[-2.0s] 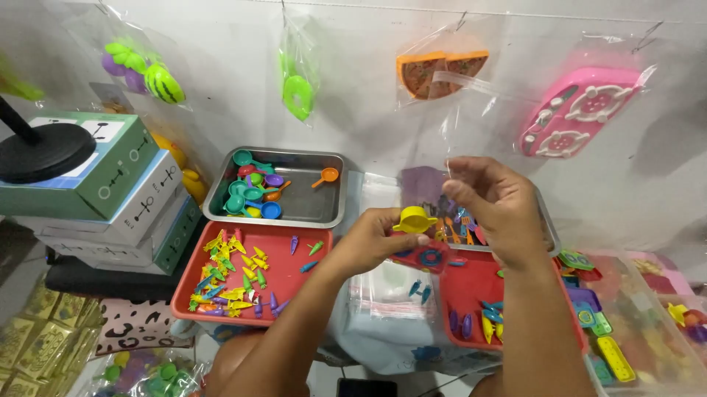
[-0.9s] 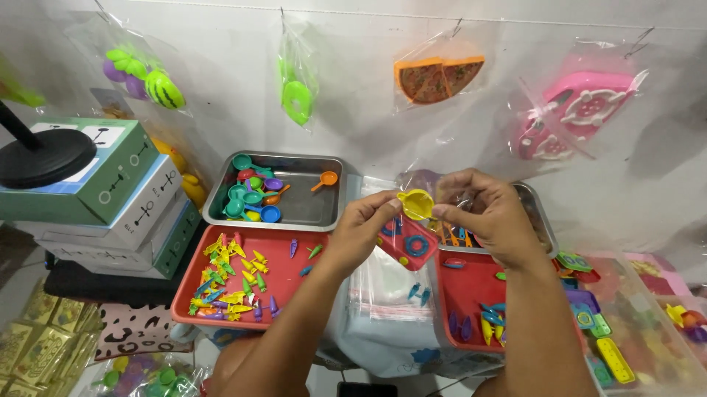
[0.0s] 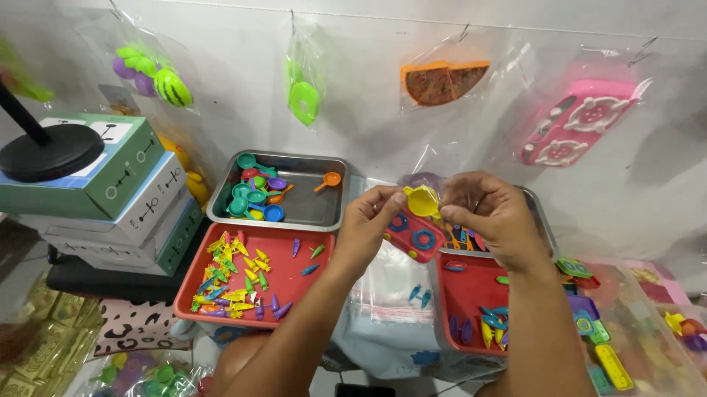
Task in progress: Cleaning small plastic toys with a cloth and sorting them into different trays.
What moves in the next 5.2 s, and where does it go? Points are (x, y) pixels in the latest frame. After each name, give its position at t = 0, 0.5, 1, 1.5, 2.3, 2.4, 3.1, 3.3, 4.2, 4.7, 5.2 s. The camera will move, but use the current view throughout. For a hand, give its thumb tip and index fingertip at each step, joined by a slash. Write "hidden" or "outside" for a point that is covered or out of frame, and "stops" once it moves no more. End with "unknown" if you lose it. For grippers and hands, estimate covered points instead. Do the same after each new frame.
clear plastic bag with red toy stove and yellow pot: (422, 207) (424, 203) (414, 213) (355, 195) (385, 220) (396, 233) (391, 237) (388, 236) (385, 251) (382, 251) (398, 232)
small red toy frying pan: hidden hidden hidden (388, 228) (446, 252) (438, 239) (437, 207) (464, 190) (418, 219) (413, 216) (448, 203)
left hand: (400, 197)/(408, 193) (416, 217)/(410, 190) (424, 229)/(416, 204) (369, 203)/(359, 181) (393, 235)/(395, 211) (402, 247)/(407, 225) (402, 207)/(407, 200) (402, 212)/(407, 203) (406, 214)/(412, 205) (409, 212)/(410, 197) (417, 260)/(412, 178)
right hand: (441, 215)/(448, 186) (454, 196)/(460, 176) (433, 209)/(444, 188) (405, 232)/(394, 223) (464, 241)/(465, 239) (455, 227)/(455, 226) (443, 193)/(445, 187) (484, 177)/(488, 172) (416, 208)/(411, 199) (417, 223)/(458, 141) (412, 223)/(419, 211)

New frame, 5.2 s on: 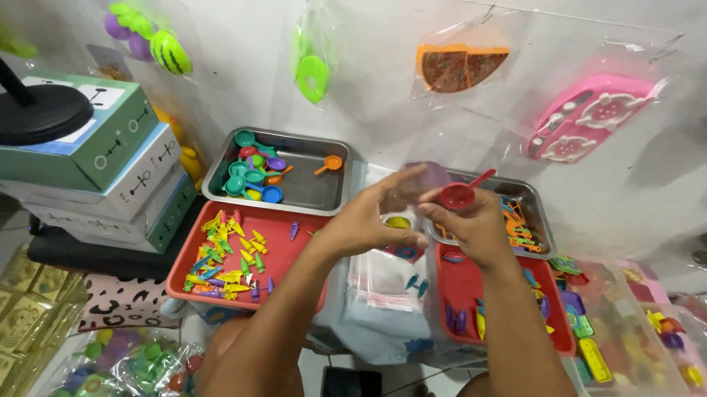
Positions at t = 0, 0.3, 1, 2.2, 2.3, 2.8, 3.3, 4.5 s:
clear plastic bag with red toy stove and yellow pot: (403, 223) (412, 227) (411, 227) (357, 174) (347, 175) (366, 195) (368, 194) (402, 219)
small red toy frying pan: (457, 195) (466, 191) (431, 215) (373, 168) (362, 167) (384, 194) (386, 196) hidden
pair of small blue toy fish: (416, 240) (416, 240) (416, 240) (416, 240) (416, 240) (416, 240) (412, 230) (419, 191)
left hand: (424, 253)/(423, 167) (422, 239)/(427, 221) (420, 235)/(424, 219) (361, 169)/(357, 153) (351, 165)/(348, 150) (373, 190)/(374, 178) (375, 193)/(377, 183) (411, 207)/(409, 193)
right hand: (418, 214)/(426, 202) (434, 209)/(434, 194) (448, 189)/(448, 180) (458, 199)/(463, 187) (438, 232)/(439, 208) (424, 234)/(418, 223) (416, 240)/(423, 233) (417, 210)/(425, 192)

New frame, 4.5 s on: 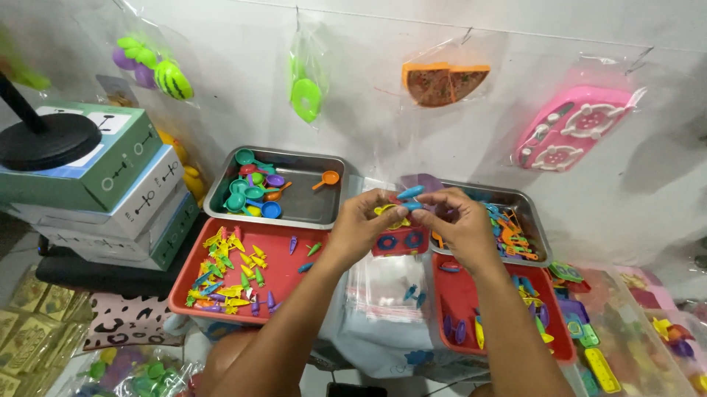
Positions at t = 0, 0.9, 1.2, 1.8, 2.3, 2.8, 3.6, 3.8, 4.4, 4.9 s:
clear plastic bag with red toy stove and yellow pot: (398, 226) (403, 234) (398, 232) (404, 240) (397, 247) (383, 237) (410, 232) (410, 235) (413, 230) (408, 227)
small red toy frying pan: hidden (413, 253) (408, 248) (407, 253) (406, 256) (398, 253) (430, 245) (431, 243) (433, 238) (430, 238)
pair of small blue toy fish: (411, 198) (451, 199) (444, 204) (460, 202) (425, 217) (410, 192) (411, 207) (410, 211) (406, 207) (403, 215)
left hand: (405, 214)/(403, 202) (409, 227)/(415, 226) (406, 208)/(415, 203) (419, 239)/(424, 228) (416, 241)/(418, 233) (403, 213)/(406, 201) (415, 242)/(412, 236) (411, 235)/(401, 238) (409, 247)/(410, 214) (415, 255)/(417, 208)
right hand: (412, 217)/(419, 200) (459, 192)/(455, 195) (452, 201)/(448, 202) (461, 203)/(460, 197) (430, 224)/(428, 216) (411, 212)/(416, 199) (448, 181)/(446, 175) (436, 192)/(435, 175) (420, 208)/(422, 195) (418, 208)/(420, 200)

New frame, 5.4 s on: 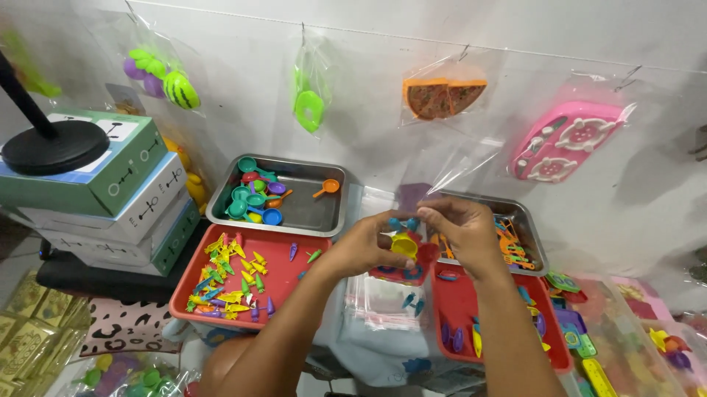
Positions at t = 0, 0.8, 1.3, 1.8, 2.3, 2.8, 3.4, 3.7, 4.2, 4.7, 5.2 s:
clear plastic bag with red toy stove and yellow pot: (407, 240) (404, 237) (374, 211) (372, 210) (397, 251) (393, 239) (400, 229) (399, 228) (395, 245) (386, 249) (390, 251)
small red toy frying pan: (428, 253) (425, 250) (392, 206) (390, 206) (419, 252) hidden hidden hidden (404, 263) (396, 267) (400, 266)
pair of small blue toy fish: (402, 223) (405, 221) (362, 191) (361, 189) (394, 229) (387, 217) (392, 211) (389, 219) hidden hidden hidden
pair of small blue toy fish: (414, 303) (414, 303) (414, 303) (404, 299) (425, 234) (406, 228) (417, 226) (437, 225) (443, 217) (457, 209) (436, 213)
left hand: (407, 271)/(412, 219) (410, 262)/(408, 226) (385, 224)/(372, 189) (381, 220)/(372, 190) (402, 234)/(403, 233) (397, 216)/(399, 218) (409, 230)/(402, 205) (409, 233)/(405, 205) (405, 250)/(407, 244) (403, 217)/(410, 209) (409, 231)/(414, 218)
right hand: (421, 210)/(421, 204) (421, 218)/(420, 208) (417, 295)/(411, 284) (409, 294)/(413, 291) (432, 230)/(435, 223) (409, 238)/(409, 236) (416, 235)/(421, 220) (445, 225)/(441, 221) (453, 221)/(449, 216) (461, 211)/(464, 202) (434, 221)/(439, 207)

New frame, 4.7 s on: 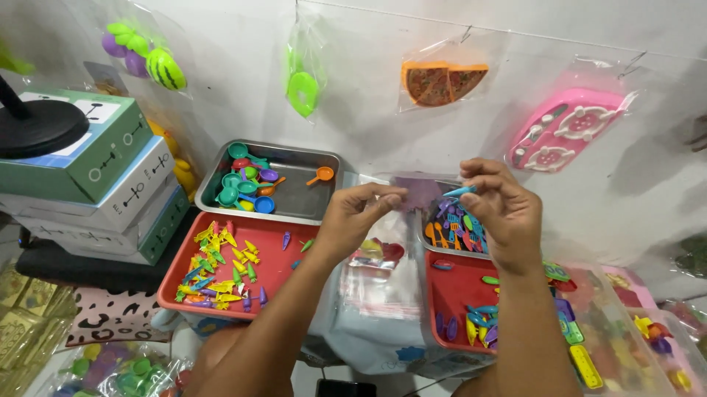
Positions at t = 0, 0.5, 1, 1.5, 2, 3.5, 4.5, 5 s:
clear plastic bag with red toy stove and yellow pot: (383, 234) (387, 236) (386, 239) (383, 234) (399, 229) (407, 218) (397, 216) (397, 230)
small red toy frying pan: (393, 253) (397, 252) (396, 252) (395, 249) (413, 246) (419, 230) (412, 230) (412, 233)
pair of small blue toy fish: (458, 192) (435, 196) (435, 206) (418, 195) (439, 178) (423, 221) (413, 227) (413, 229)
left hand: (400, 201)/(407, 193) (406, 216)/(412, 203) (408, 212)/(414, 200) (393, 189)/(399, 180) (408, 225)/(410, 211) (405, 218)/(404, 207) (378, 203)/(373, 188) (380, 228)/(380, 205)
right hand: (461, 195)/(463, 186) (433, 205)/(438, 191) (433, 214)/(433, 203) (401, 220)/(407, 196) (430, 197)/(436, 185) (431, 204)/(428, 195) (431, 206)/(442, 187) (425, 229)/(425, 210)

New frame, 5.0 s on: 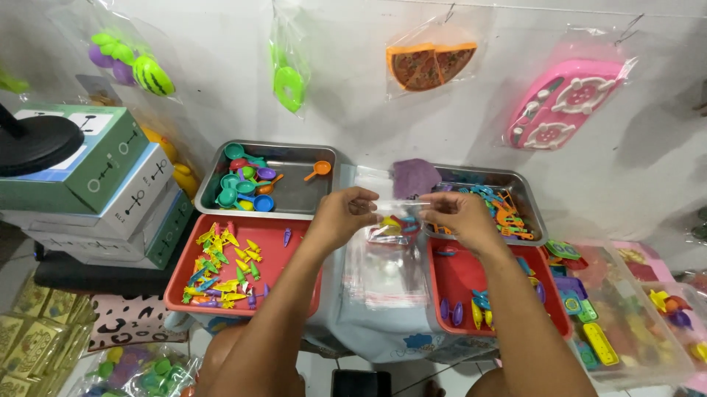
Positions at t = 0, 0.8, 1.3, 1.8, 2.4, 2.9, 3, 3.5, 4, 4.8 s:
clear plastic bag with red toy stove and yellow pot: (394, 223) (399, 195) (403, 198) (405, 191) (393, 196) (403, 200) (405, 198) (430, 207) (417, 201) (404, 200)
small red toy frying pan: (410, 225) (415, 188) (421, 186) (424, 178) (409, 181) (417, 184) (419, 182) hidden hidden (385, 196)
pair of small blue toy fish: hidden (411, 174) (412, 172) (417, 161) (400, 168) (407, 169) (409, 168) hidden hidden (387, 179)
pair of small blue toy fish: (409, 222) (417, 187) (421, 183) (425, 177) (410, 180) (416, 180) (419, 179) (418, 196) (417, 214) (407, 220)
left hand: (377, 222)/(375, 200) (402, 215)/(395, 187) (401, 214)/(392, 192) (371, 190)/(400, 168) (340, 185)/(391, 173) (398, 198)/(402, 184) (393, 192)/(403, 181) (363, 186)/(371, 161) (394, 194)/(394, 178) (393, 223)/(389, 173)
right hand: (423, 220)/(422, 201) (411, 216)/(420, 170) (413, 217)/(415, 188) (419, 208)/(424, 179) (407, 209)/(423, 165) (410, 206)/(431, 164) (410, 206)/(434, 158) (446, 204)/(440, 169) (430, 195)/(405, 207) (426, 214)/(428, 195)

